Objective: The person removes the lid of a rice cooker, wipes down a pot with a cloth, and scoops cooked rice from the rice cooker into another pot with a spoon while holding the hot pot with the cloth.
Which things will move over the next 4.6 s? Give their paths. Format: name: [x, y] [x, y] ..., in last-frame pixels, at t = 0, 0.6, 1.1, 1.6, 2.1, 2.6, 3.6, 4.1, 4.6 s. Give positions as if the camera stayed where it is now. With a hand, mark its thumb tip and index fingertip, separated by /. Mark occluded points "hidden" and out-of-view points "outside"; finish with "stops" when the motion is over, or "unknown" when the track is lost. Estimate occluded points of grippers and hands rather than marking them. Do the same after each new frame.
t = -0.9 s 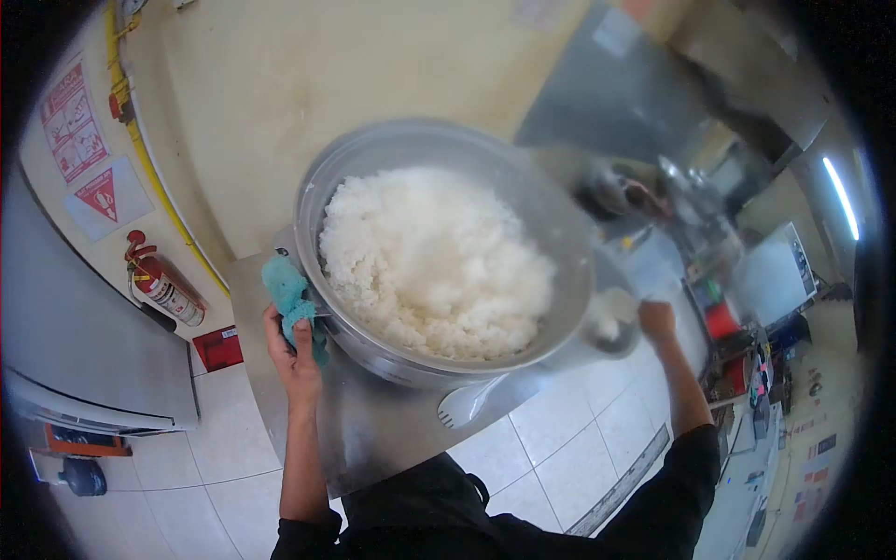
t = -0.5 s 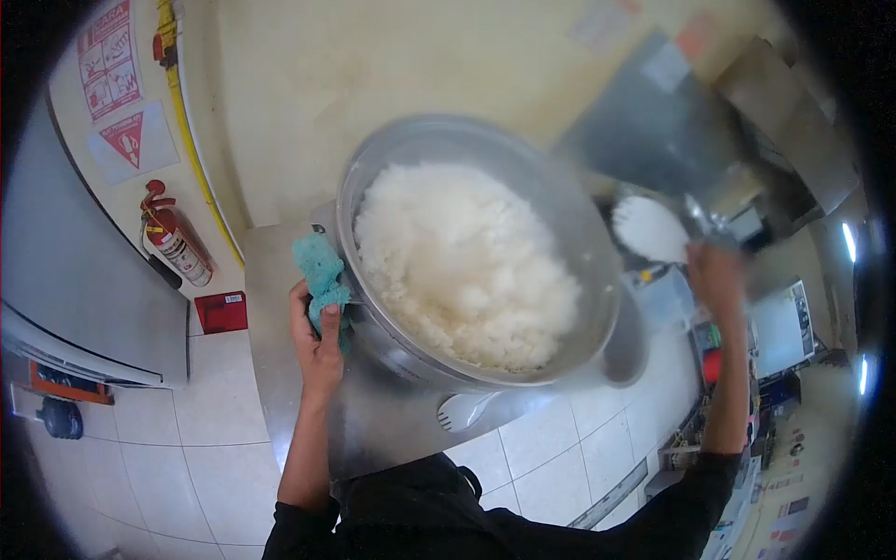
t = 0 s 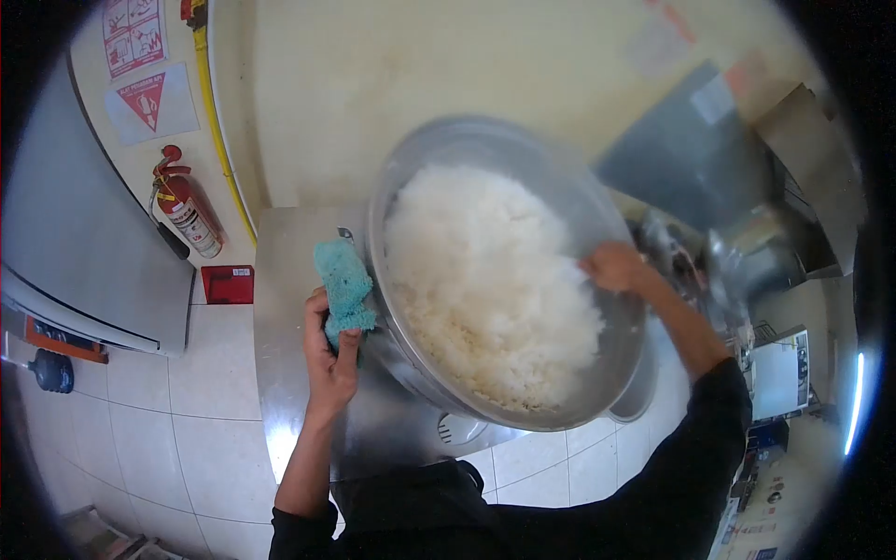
large metal pot of cooked rice: [504, 273] [519, 281] [529, 289] [525, 288] [520, 276] [512, 269] [524, 287] [516, 287] [493, 265]
white plastic rice paddle: [552, 272] [552, 262] [706, 304] [681, 310] [576, 222] [539, 248] [673, 333] [688, 236] hidden
left hand: [356, 323]/[342, 297] [357, 321]/[340, 292] [360, 322]/[341, 292] [348, 320]/[327, 282] [353, 321]/[339, 297] stops
right hand: [582, 262]/[600, 270] [578, 255]/[595, 267] [722, 336]/[722, 350] [707, 341]/[710, 345] [610, 234]/[611, 233] [565, 240]/[583, 246] [692, 372]/[692, 372] [717, 285]/[719, 279] [558, 203]/[559, 199]

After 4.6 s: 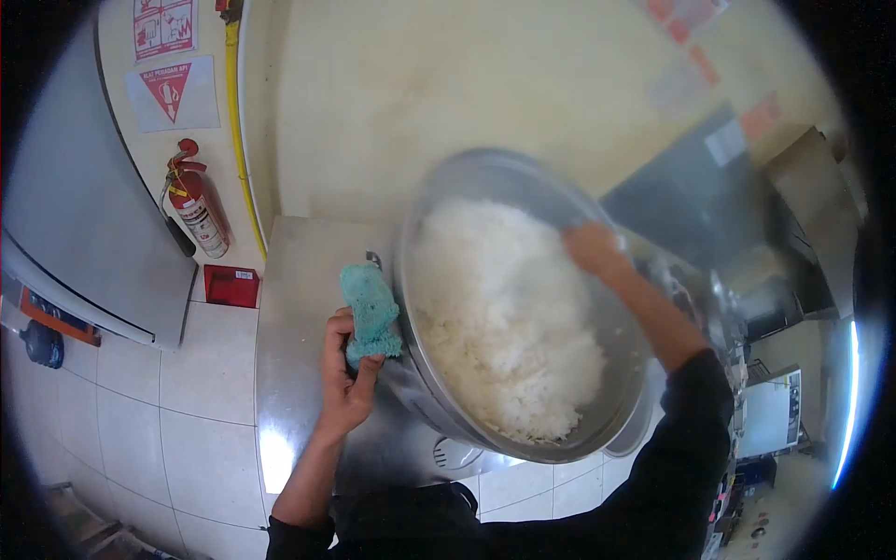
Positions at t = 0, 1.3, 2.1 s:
large metal pot of cooked rice: [518, 308] [541, 327] [546, 336]
white plastic rice paddle: hidden [698, 331] [680, 342]
right hand: [574, 244]/[575, 240] [719, 367]/[713, 375] [703, 385]/[701, 384]

